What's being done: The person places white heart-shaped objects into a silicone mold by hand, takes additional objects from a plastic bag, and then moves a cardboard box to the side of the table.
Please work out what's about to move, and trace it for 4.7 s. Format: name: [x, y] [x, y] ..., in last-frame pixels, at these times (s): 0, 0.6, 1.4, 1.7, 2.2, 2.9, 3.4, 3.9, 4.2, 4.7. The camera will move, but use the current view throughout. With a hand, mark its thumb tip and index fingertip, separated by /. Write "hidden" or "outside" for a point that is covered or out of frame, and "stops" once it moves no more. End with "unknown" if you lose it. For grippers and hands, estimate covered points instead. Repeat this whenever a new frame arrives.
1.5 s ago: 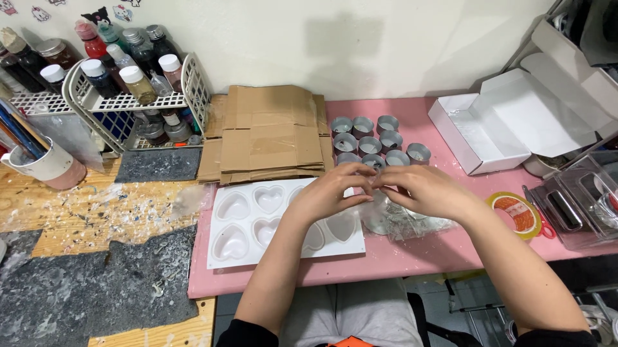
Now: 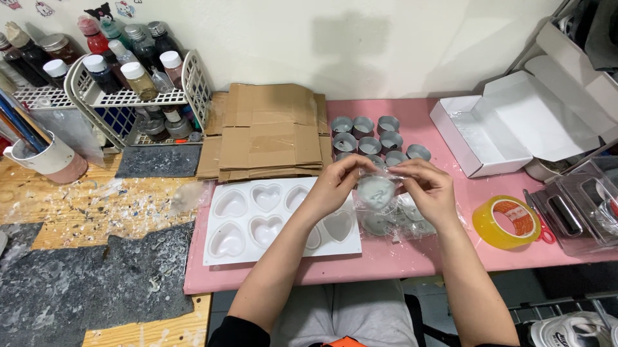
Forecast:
white silicone heart mold: [283, 220] [283, 220] [283, 220] [283, 220] [269, 224] [95, 264] [91, 263] [94, 270] stops
small clear bag with white heart: [376, 191] [374, 197] [436, 202] [425, 208] [427, 203] stops
flattened brown cardboard box: [270, 128] [270, 128] [270, 128] [270, 128] [270, 128] [270, 128] [270, 128] [270, 128] [263, 122] [265, 112]
left hand: [361, 170]/[372, 169] [373, 177]/[375, 170] [370, 173]/[370, 161] [326, 224]/[324, 212] [204, 240]/[196, 241] [78, 346]/outside [98, 323]/[66, 343] [241, 239]/[224, 219] [247, 174]/[236, 173] [241, 161]/[248, 158]
right hand: [404, 178]/[393, 171] [393, 182]/[399, 168] [442, 201]/[457, 188] [420, 206]/[433, 192] [338, 218]/[345, 215] [148, 177]/[151, 169] [133, 185]/[129, 175] [252, 171]/[250, 143] [268, 165]/[272, 148] [277, 152]/[272, 139]

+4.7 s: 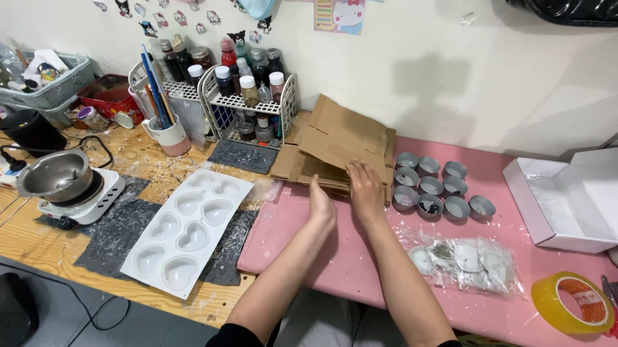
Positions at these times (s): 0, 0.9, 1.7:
flattened brown cardboard box: [346, 138] [333, 130] [428, 111]
left hand: [315, 176]/[319, 174] [341, 185]/[296, 174] [364, 202]/[348, 174]
right hand: [351, 175]/[350, 163] [380, 177]/[368, 162] [450, 170]/[456, 162]

